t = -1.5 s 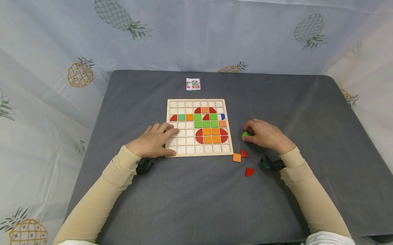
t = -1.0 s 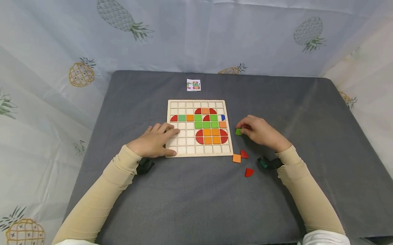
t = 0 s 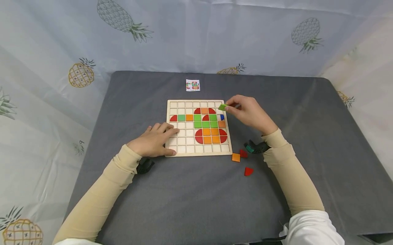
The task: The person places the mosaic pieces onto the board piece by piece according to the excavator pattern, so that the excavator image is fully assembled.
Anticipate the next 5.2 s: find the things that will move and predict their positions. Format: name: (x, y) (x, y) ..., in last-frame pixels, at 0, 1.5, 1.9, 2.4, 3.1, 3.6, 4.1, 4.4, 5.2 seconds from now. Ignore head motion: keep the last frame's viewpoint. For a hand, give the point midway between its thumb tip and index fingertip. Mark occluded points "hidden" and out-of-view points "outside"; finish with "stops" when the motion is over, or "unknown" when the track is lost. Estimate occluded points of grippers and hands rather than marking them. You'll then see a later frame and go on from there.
green square tile: (222, 107) (172, 125) stops
orange square tile: (236, 157) (236, 157) (236, 157) (236, 157) (236, 157) (236, 158) (240, 145) (235, 126) (178, 131)
right hand: (225, 108) (171, 122) (171, 123) (183, 141) (235, 144) (236, 156) (240, 147) (234, 130) (175, 132)

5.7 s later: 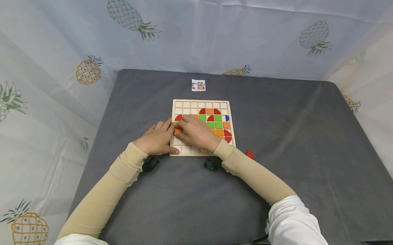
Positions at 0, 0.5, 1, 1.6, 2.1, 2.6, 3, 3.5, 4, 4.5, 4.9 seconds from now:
red quarter-circle tile: (251, 154) (251, 154) (251, 154) (251, 154) (250, 154) (249, 149) (252, 145) (225, 133) (187, 135) (176, 141) (176, 140)
right hand: (176, 132) (177, 133) (198, 133) (237, 138) (251, 153) (249, 153) (249, 151) (224, 136) (188, 137) (177, 140) (177, 137)

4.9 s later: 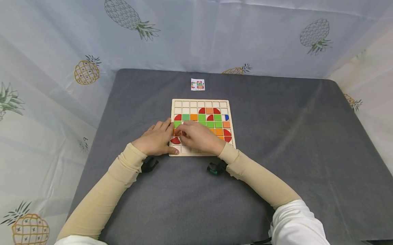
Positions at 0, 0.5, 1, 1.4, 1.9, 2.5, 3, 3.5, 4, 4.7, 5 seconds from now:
red quarter-circle tile: (252, 173) (252, 173) (252, 173) (252, 173) (252, 173) (252, 173) (252, 173) (252, 174) (248, 166) (246, 155) (244, 151)
right hand: (176, 137) (175, 142) (175, 141) (175, 140) (196, 138) (243, 150) (253, 161) (252, 173) (246, 169) (246, 159) (245, 155)

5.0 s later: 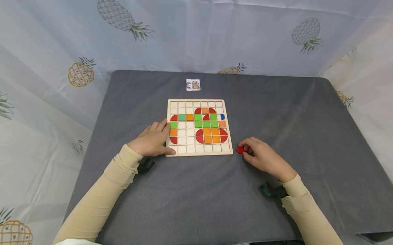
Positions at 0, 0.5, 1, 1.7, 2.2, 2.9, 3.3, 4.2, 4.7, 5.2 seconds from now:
red quarter-circle tile: (240, 150) (243, 145) (246, 147) (239, 135) (203, 122) (186, 132) (182, 138) (182, 139) (181, 139) hidden
right hand: (242, 153) (242, 149) (245, 150) (239, 137) (203, 126) (184, 135) (181, 141) stops

